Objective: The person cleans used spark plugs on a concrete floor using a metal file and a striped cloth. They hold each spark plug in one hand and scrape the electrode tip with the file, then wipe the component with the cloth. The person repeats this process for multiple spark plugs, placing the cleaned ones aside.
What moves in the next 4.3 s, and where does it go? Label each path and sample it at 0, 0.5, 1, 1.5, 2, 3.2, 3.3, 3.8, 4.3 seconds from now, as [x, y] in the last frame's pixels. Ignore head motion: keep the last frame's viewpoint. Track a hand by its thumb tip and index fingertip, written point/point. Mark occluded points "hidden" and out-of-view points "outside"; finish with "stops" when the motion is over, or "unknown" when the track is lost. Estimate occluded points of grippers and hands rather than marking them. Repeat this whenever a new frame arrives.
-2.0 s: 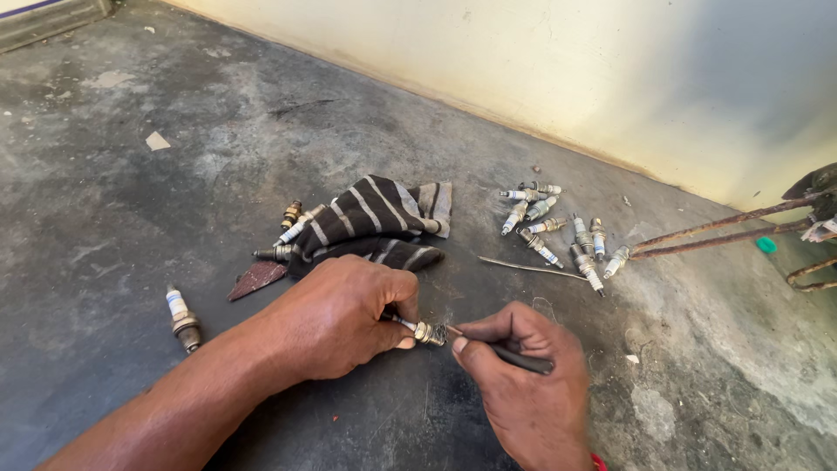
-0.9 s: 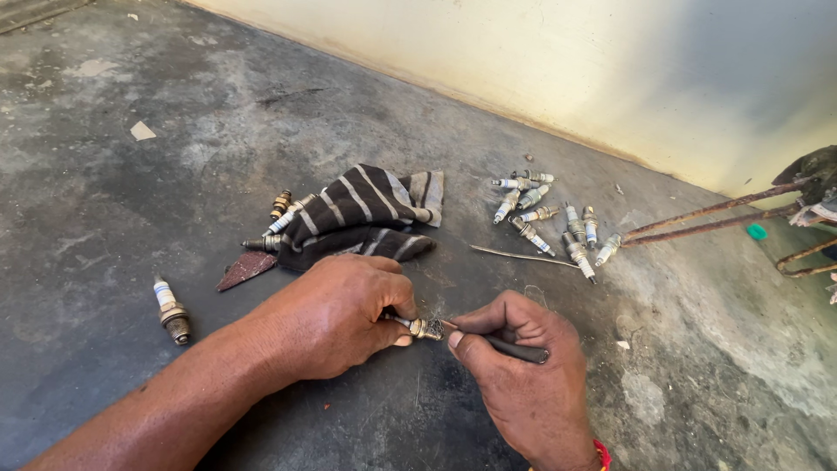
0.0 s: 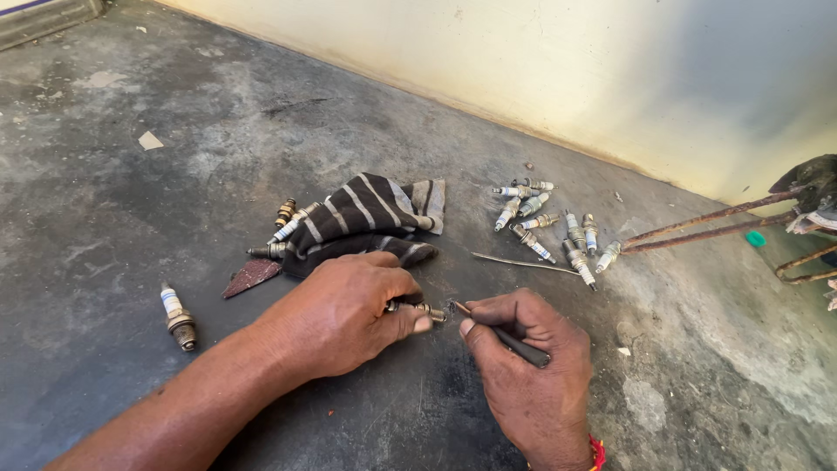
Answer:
small black-handled scraping tool: [504, 336] [492, 340] [489, 317] [493, 341] [495, 318] [487, 319] [501, 322] [491, 338] [490, 315]
left hand: [429, 328]/[419, 298] [417, 334]/[414, 310] [418, 341]/[422, 319] [424, 337]/[414, 315] [422, 342]/[415, 317] [425, 345]/[410, 319] [422, 340]/[406, 312] stops
right hand: [470, 327]/[469, 316] [455, 328]/[456, 327] [461, 307]/[465, 310] [455, 329]/[459, 328] [463, 304]/[466, 305] [457, 309]/[462, 308] [469, 314]/[472, 312] [455, 328]/[455, 326] [457, 308]/[463, 310]

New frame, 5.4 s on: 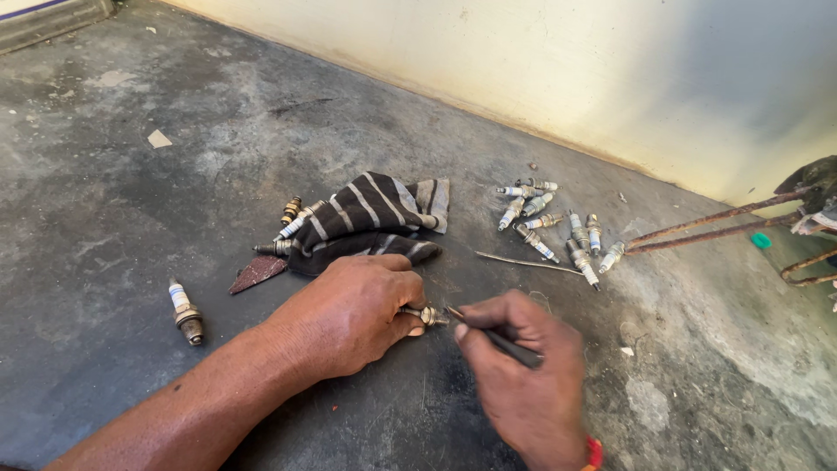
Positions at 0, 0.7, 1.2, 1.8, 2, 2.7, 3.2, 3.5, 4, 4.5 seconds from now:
white spark plug with blue bands: [422, 314] [426, 322] [433, 330] [420, 305] [427, 302] [430, 301] [426, 299] stops
small black-handled scraping tool: [496, 338] [513, 331] [495, 317] [494, 327] [480, 337] [487, 328] [490, 354] [483, 338] [477, 375] [489, 338]
left hand: [420, 332]/[415, 309] [425, 340]/[426, 314] [426, 348]/[423, 326] [420, 322]/[404, 305] [429, 308]/[403, 303] [429, 294]/[406, 294] stops
right hand: [462, 324]/[462, 318] [477, 322]/[478, 317] [463, 310]/[464, 309] [459, 317]/[458, 311] [454, 323]/[453, 318] [460, 313]/[466, 308] [463, 339]/[463, 331] [460, 324]/[466, 317] [453, 351]/[457, 343] [460, 321]/[459, 315]

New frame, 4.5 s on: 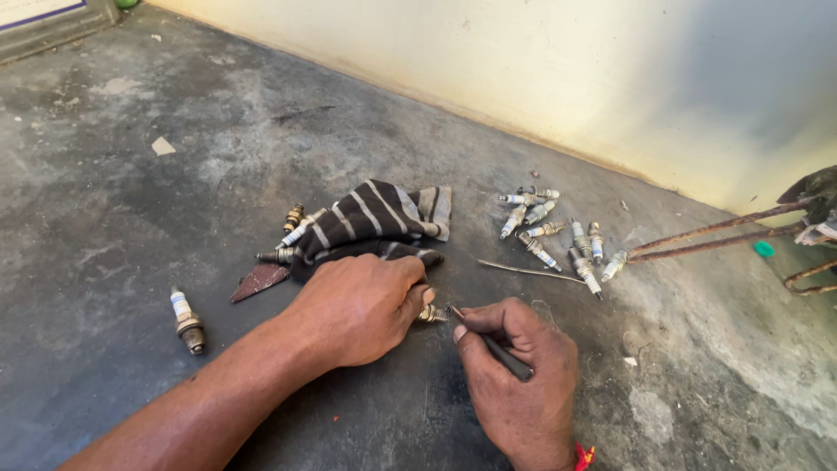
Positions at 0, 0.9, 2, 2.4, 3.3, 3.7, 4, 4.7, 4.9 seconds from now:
small black-handled scraping tool: [492, 345] [481, 365] [495, 339] stops
left hand: [430, 295]/[407, 295] [434, 294]/[401, 300] [422, 303]/[405, 285] [424, 299]/[397, 298] [426, 297]/[397, 303] [430, 296]/[393, 310] [418, 311]/[401, 294] [419, 305]/[408, 275] [423, 308]/[407, 292]
right hand: [463, 327]/[462, 322] [461, 348]/[471, 339] [461, 324]/[460, 319] [460, 324]/[460, 319] [460, 325]/[459, 320] [464, 327]/[463, 322] [463, 328]/[462, 325] [464, 325]/[466, 327] [467, 324]/[470, 326]

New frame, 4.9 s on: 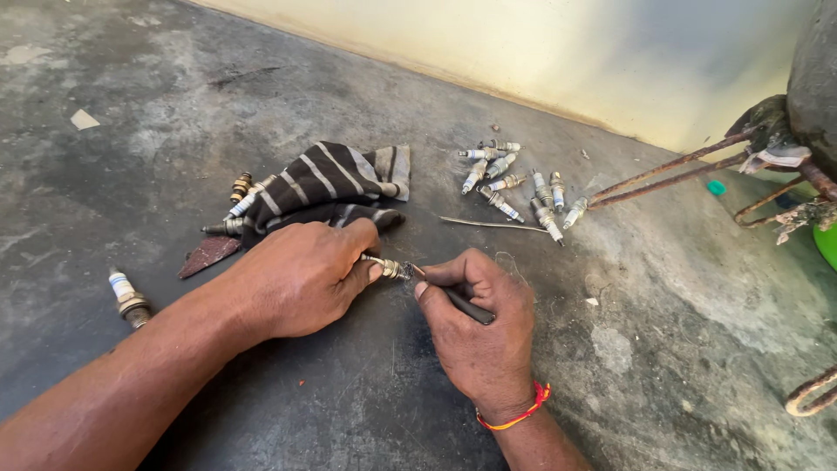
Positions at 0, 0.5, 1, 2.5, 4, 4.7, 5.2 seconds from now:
small black-handled scraping tool: [454, 297] [443, 301] [460, 302] [481, 303] [442, 296] [434, 299] [463, 317]
left hand: [378, 271]/[361, 257] [387, 261]/[355, 269] [386, 262]/[359, 260] [389, 268]/[367, 255] [380, 263]/[356, 259] [385, 246]/[352, 259] [377, 244]/[350, 262]
right hand: [424, 283]/[426, 284] [421, 284]/[423, 289] [425, 283]/[427, 284] [430, 279]/[432, 283] [421, 285]/[421, 285] [421, 290]/[420, 289] [448, 300]/[456, 301]

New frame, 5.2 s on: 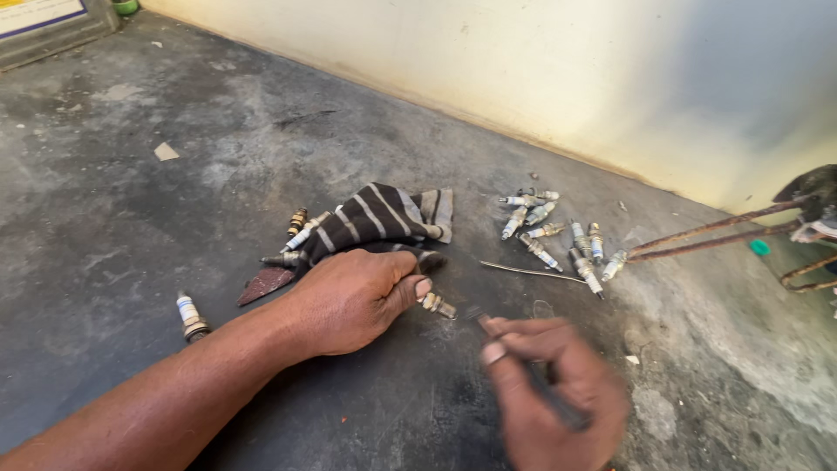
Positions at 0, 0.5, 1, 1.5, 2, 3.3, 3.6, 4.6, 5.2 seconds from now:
white spark plug with blue bands: [429, 301] [441, 307] [401, 251] [382, 235] [375, 228] [379, 229] [383, 231] [381, 228] [367, 228]
small black-handled scraping tool: [535, 377] [524, 328] [513, 300] [499, 262] stops
dark striped cloth: [378, 226] [378, 226] [378, 226] [400, 215] [402, 221] [393, 285] [390, 276] [424, 263] [388, 289]
left hand: [430, 285]/[400, 301] [434, 301]/[429, 301] [381, 241]/[392, 241] [364, 220]/[375, 226] [358, 215]/[369, 224] [388, 223]/[374, 234] [374, 208]/[379, 258] [373, 243]/[392, 221] [374, 225]/[379, 238]
right hand: [497, 348]/[506, 351] [516, 316]/[517, 301] [472, 291]/[477, 270] [437, 249]/[444, 239] [463, 216]/[457, 211] [416, 225]/[416, 219] [411, 223]/[417, 206] [487, 212]/[467, 198] [411, 245]/[410, 223]

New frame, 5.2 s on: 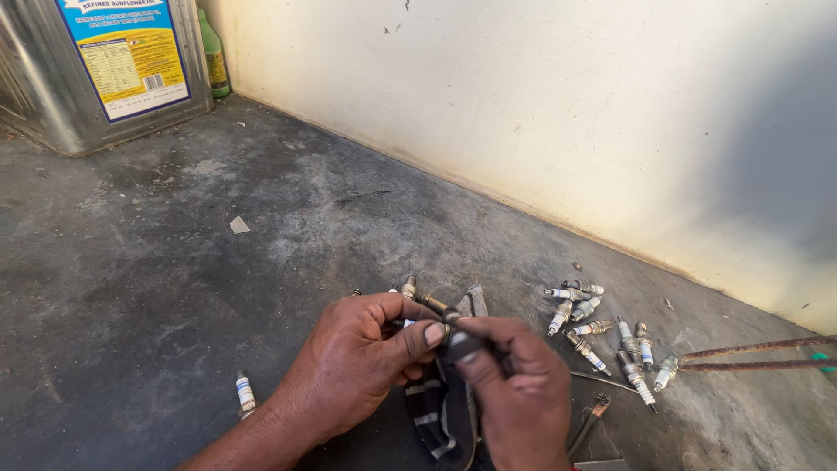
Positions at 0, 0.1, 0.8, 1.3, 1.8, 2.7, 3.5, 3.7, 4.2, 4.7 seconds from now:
white spark plug with blue bands: [429, 330] [434, 337] [440, 350] [426, 330] [443, 335] [428, 332] [466, 340] [449, 341] [468, 394] [473, 396]
dark striped cloth: [445, 392] [442, 394] [445, 411] [433, 405] [445, 399] [438, 404] [419, 308] [331, 367] stops
left hand: [438, 329]/[438, 338] [434, 321]/[425, 357] [444, 340]/[418, 355] [442, 318]/[432, 345] [449, 340]/[455, 334] [447, 320]/[434, 343] [466, 356]/[473, 336] [456, 342]/[467, 343] [469, 409]/[471, 389] [471, 414]/[480, 382]
right hand: [468, 347]/[468, 324] [455, 362]/[457, 333] [464, 345]/[459, 339] [449, 352]/[451, 340] [482, 336]/[474, 321] [452, 357]/[457, 338] [389, 370]/[385, 348] [500, 335]/[489, 312] [602, 452]/[578, 428] [593, 436]/[590, 407]

